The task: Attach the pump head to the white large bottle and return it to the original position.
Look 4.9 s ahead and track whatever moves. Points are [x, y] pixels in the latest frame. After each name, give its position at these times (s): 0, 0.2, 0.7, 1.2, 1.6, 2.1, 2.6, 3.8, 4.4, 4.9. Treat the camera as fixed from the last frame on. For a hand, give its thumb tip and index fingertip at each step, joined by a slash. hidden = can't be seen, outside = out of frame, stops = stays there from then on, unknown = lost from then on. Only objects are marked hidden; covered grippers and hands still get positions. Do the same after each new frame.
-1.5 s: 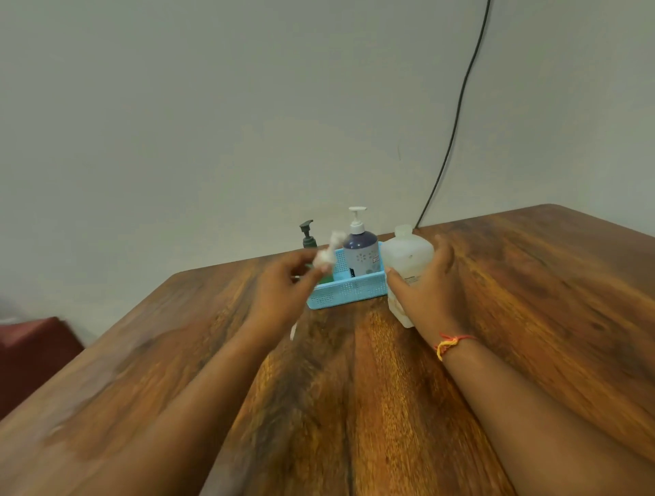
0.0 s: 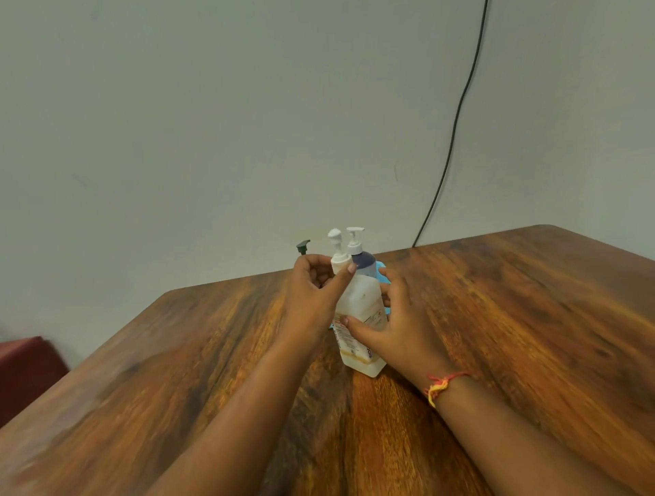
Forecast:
left hand: [355, 265]/[335, 258] [357, 269]/[345, 260] [337, 270]/[353, 260] [339, 271]/[343, 258] [341, 268]/[339, 254] [356, 259]/[341, 256] [352, 266]/[348, 254] [360, 272]/[339, 262] [357, 275]/[344, 260] [355, 270]/[353, 259]
right hand: [344, 319]/[376, 266] [343, 321]/[374, 268] [339, 323]/[367, 282] stops

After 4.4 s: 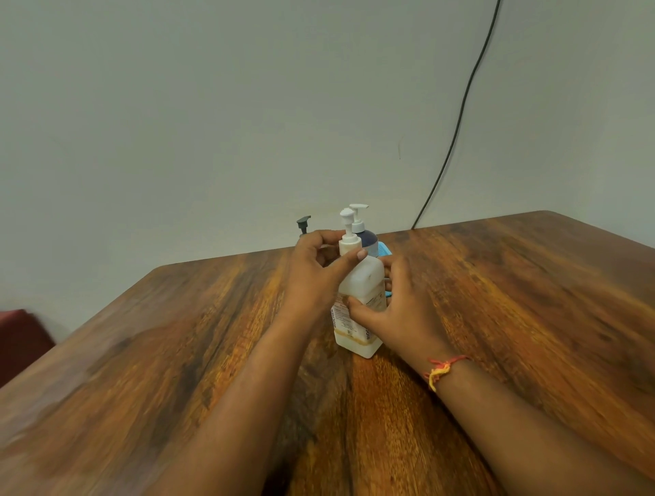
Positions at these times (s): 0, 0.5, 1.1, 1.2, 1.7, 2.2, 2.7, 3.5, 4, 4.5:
left hand: [363, 251]/[349, 235] [361, 245]/[359, 234] [361, 243]/[362, 236] [357, 243]/[361, 231] [359, 247]/[356, 236] [352, 247]/[358, 230] [346, 251]/[358, 234] [366, 248]/[329, 224] [364, 250]/[334, 227] [358, 249]/[341, 236]

